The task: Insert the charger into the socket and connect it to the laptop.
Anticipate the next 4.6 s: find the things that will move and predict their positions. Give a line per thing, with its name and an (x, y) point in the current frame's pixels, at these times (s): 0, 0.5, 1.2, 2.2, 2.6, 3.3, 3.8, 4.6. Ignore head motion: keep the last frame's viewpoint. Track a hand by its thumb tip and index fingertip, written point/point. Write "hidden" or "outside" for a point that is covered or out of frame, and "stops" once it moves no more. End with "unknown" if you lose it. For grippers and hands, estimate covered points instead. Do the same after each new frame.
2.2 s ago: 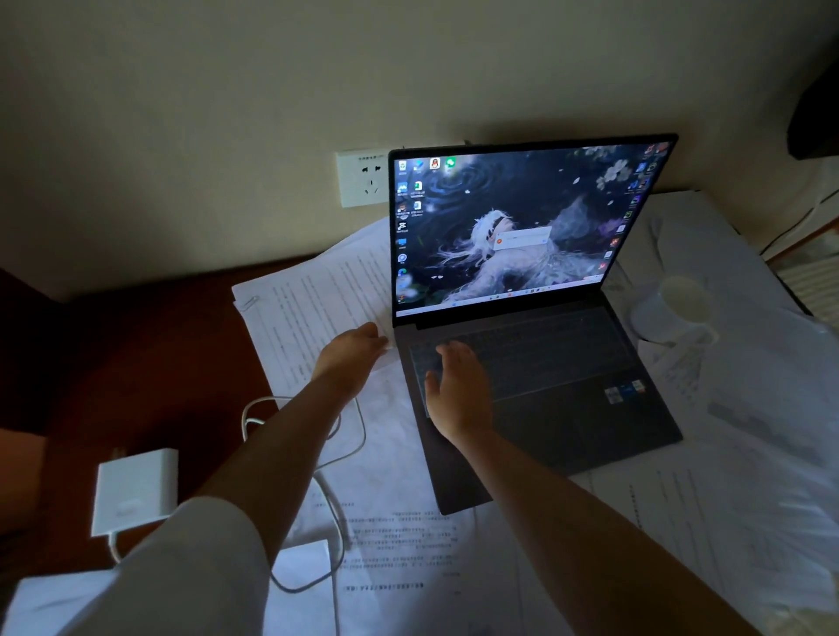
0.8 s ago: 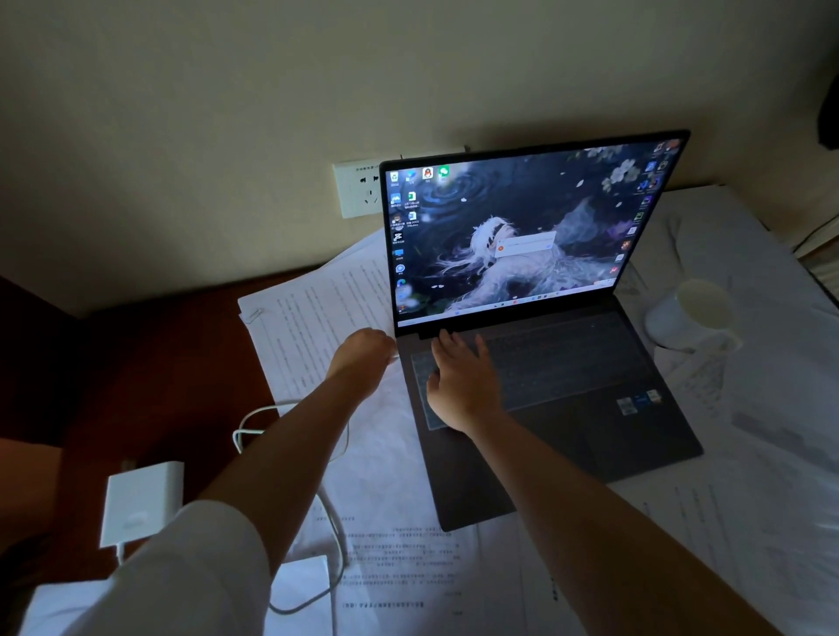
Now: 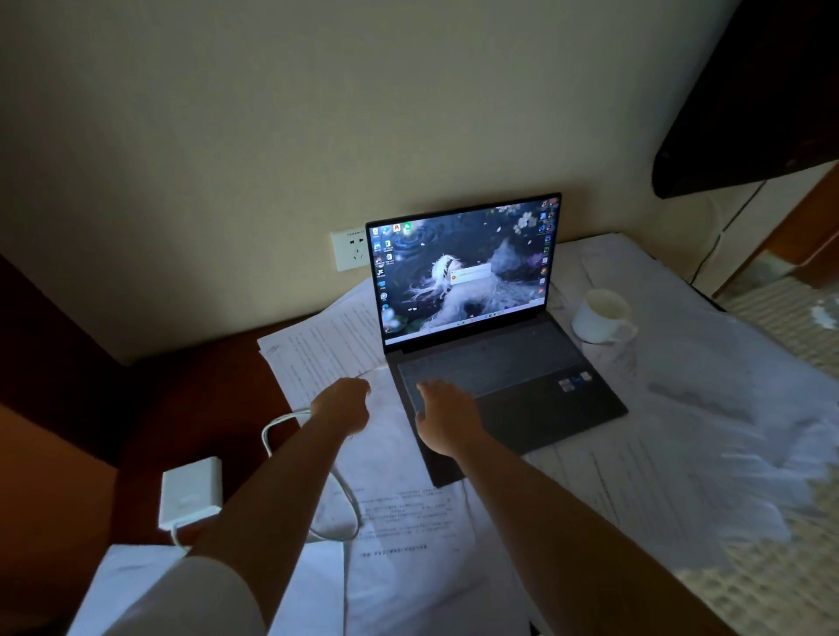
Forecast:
white charger brick: (190, 493) (190, 493) (189, 492) (284, 317) (325, 276) (356, 255) (363, 259) (359, 247)
white charging cable: (328, 472) (328, 472) (328, 472) (328, 472) (288, 353) (312, 341) stops
left hand: (351, 400)/(367, 380) (322, 469)/(338, 453) (187, 492)/(151, 481) (269, 307)/(279, 313) (303, 278)/(313, 277) (357, 254)/(362, 267) (365, 254)/(363, 274) (361, 239)/(358, 257)
right hand: (418, 407)/(419, 381) (402, 443)/(387, 414) (276, 453)/(269, 448) (289, 311)/(293, 316) (303, 280)/(329, 282) (361, 263)/(361, 267) (356, 262)/(380, 272) (360, 255)/(372, 260)

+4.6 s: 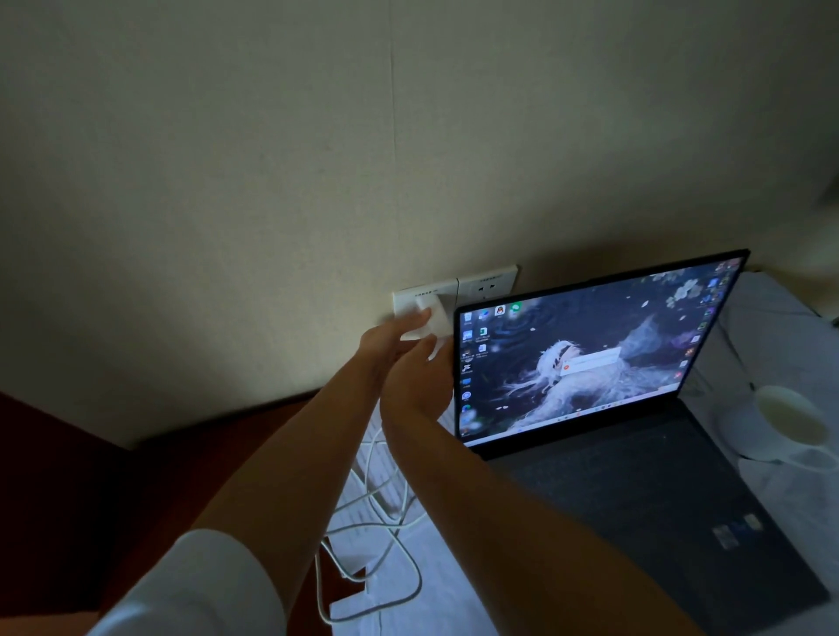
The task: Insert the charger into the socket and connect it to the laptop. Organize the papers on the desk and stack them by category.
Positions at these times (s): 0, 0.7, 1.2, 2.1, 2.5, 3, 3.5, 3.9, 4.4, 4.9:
left hand: (438, 311)/(424, 317) (399, 324)/(423, 333) (431, 361)/(422, 298) (393, 405)/(408, 369) (414, 480)/(437, 457) (473, 578)/(483, 543) outside outside outside outside
right hand: (435, 335)/(448, 334) (420, 362)/(460, 341) (418, 389)/(441, 362) (438, 436)/(453, 399) (499, 551)/(491, 496) (614, 587)/(584, 525) outside outside outside outside

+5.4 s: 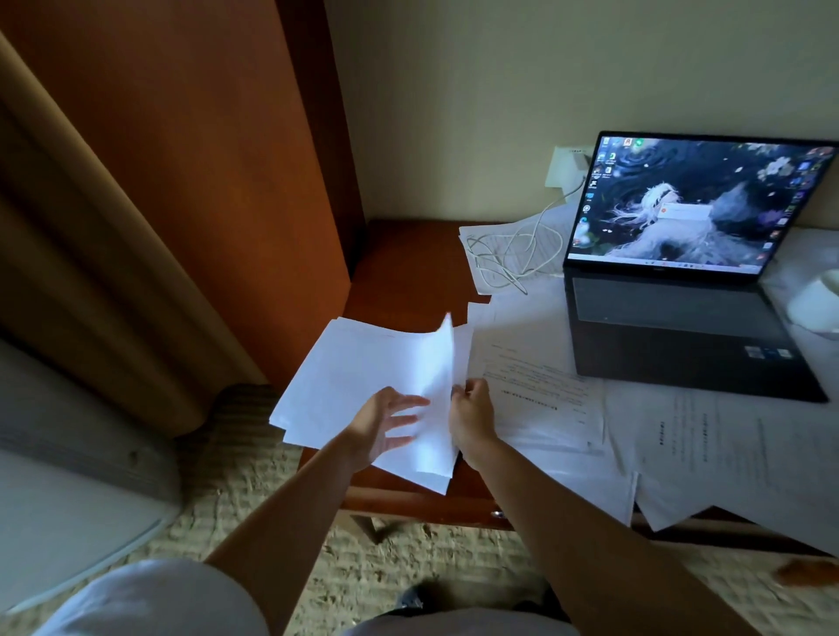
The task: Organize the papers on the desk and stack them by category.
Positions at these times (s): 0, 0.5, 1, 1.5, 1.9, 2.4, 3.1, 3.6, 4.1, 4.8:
bundle of papers with round stamps: (374, 391) (366, 390) (384, 291) (399, 366) (416, 371) (413, 381) (414, 382) (415, 383) (381, 318) (396, 303)
left hand: (405, 388)/(418, 405) (395, 386)/(404, 403) (345, 359)/(365, 367) (353, 408)/(366, 413) (361, 411)/(370, 415) (364, 391)/(377, 405) (356, 397)/(374, 409) (360, 419)/(376, 408) (333, 380)/(344, 363) (353, 330)/(351, 318)
right hand: (454, 387)/(459, 381) (437, 376)/(467, 359) (443, 350)/(439, 326) (392, 427)/(398, 416) (447, 419)/(463, 391) (442, 442)/(455, 414) (428, 452)/(448, 418) (456, 434)/(499, 412) (446, 363)/(443, 359) (457, 336)/(461, 308)

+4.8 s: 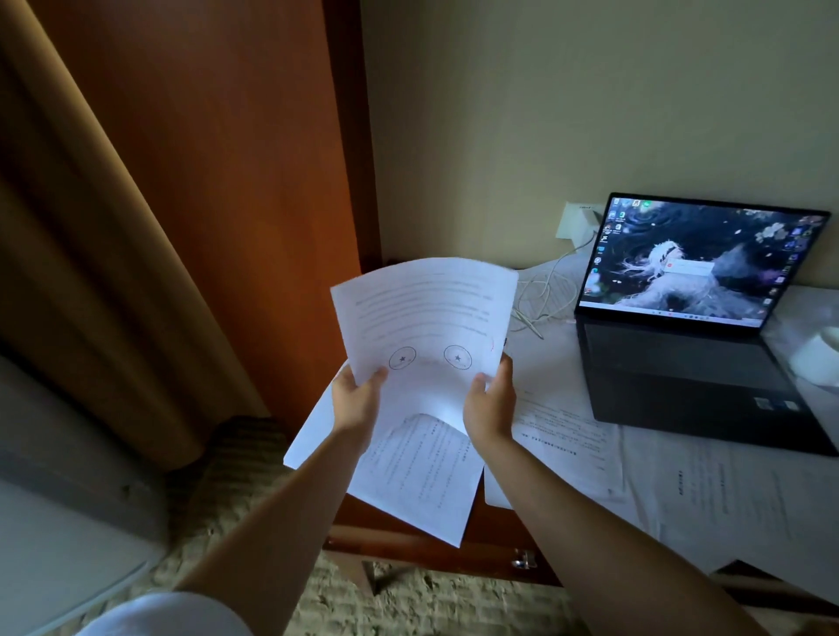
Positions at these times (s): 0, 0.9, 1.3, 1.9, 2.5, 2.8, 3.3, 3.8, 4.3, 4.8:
bundle of papers with round stamps: (426, 344) (394, 441) (391, 446) (406, 443) (398, 453) (392, 439) (404, 451) (394, 400) (409, 349) (425, 360)
pile of printed text pages: (406, 466) (406, 466) (406, 466) (406, 466) (336, 402) (326, 402) (335, 397) hidden hidden hidden
right hand: (483, 378)/(487, 351) (439, 406)/(433, 392) (439, 411)/(437, 400) (452, 424)/(452, 422) (435, 430)/(427, 419) (448, 419)/(440, 406) (454, 429)/(449, 417) (456, 391)/(454, 366) (476, 334)/(482, 303) (484, 367)/(496, 330)

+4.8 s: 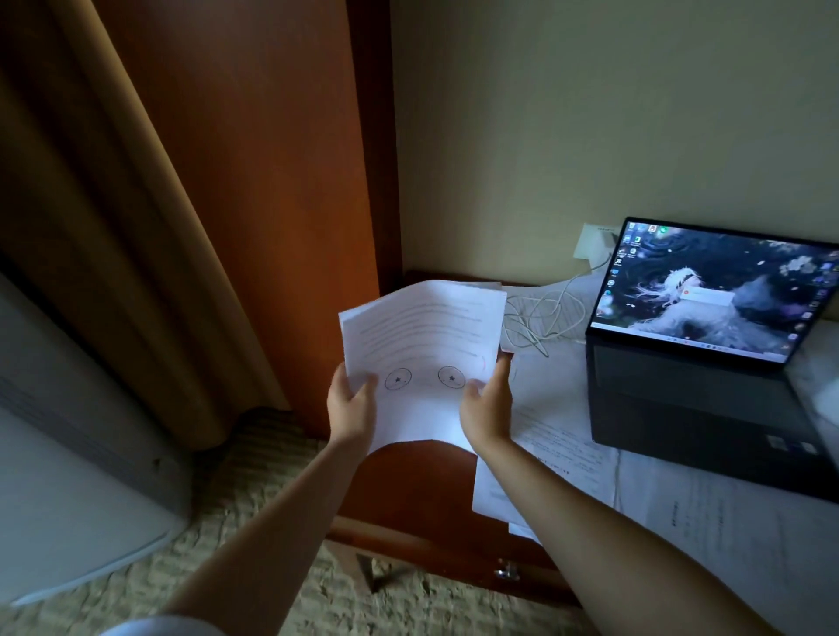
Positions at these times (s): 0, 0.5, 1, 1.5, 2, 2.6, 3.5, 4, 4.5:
bundle of papers with round stamps: (422, 367) (425, 376) (428, 393) (427, 425) (428, 430) (447, 437) (426, 438) (391, 442) (396, 457)
sheet with bold title and text: (551, 433) (551, 433) (551, 433) (551, 433) (551, 426) (527, 374) (431, 430) (396, 438) (401, 455)
left hand: (370, 373)/(366, 357) (381, 395)/(379, 378) (391, 426)/(392, 415) (374, 454)/(377, 437) (380, 474)/(382, 462) (407, 473)/(417, 461) (379, 455)/(393, 467) (354, 486)/(346, 473) (346, 498)/(337, 466)
right hand: (478, 379)/(493, 344) (488, 405)/(499, 374) (489, 422)/(492, 398) (501, 471)/(519, 435) (520, 487)/(524, 447) (513, 421)/(500, 387) (430, 480)/(435, 458) (484, 504)/(502, 439) (515, 448)/(513, 468)

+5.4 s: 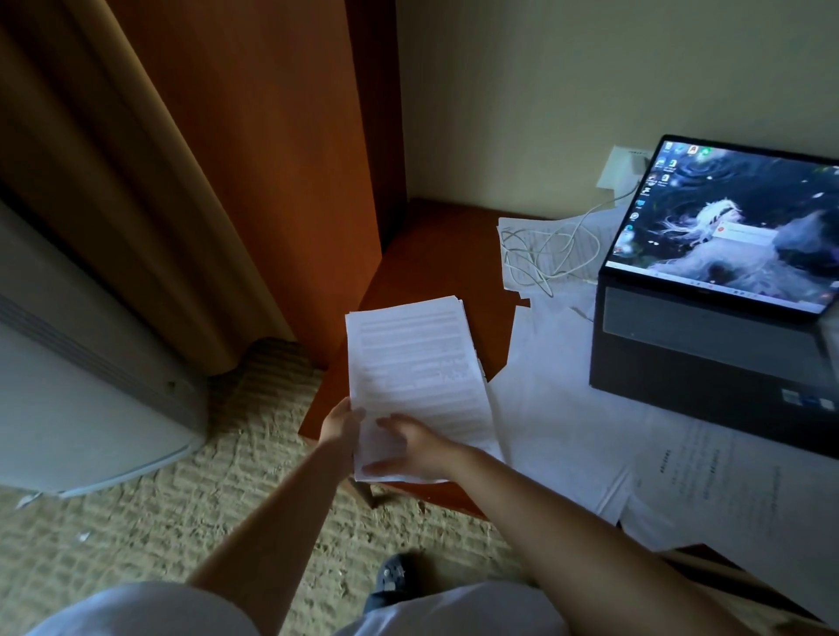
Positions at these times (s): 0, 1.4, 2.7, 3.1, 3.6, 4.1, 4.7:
bundle of papers with round stamps: (417, 387) (420, 393) (415, 396) (408, 395) (399, 293) (404, 287) (432, 285)
blank white sheet: (557, 407) (420, 381) (464, 356) (462, 343) hidden hidden hidden
blank white sheet: hidden (559, 415) (395, 380) (398, 386) (394, 290) (394, 282) (430, 286)
left hand: (366, 413)/(377, 410) (356, 398)/(370, 413) (344, 386)/(364, 395) (385, 409)/(372, 414) (372, 358)/(365, 339) (357, 289)/(354, 272) (397, 277)/(376, 255)
right hand: (362, 466)/(370, 425) (391, 445)/(379, 427) (377, 458)/(381, 459) (459, 394)/(485, 385) (465, 336)/(487, 314) (466, 299)/(471, 279) (483, 291)/(515, 262)

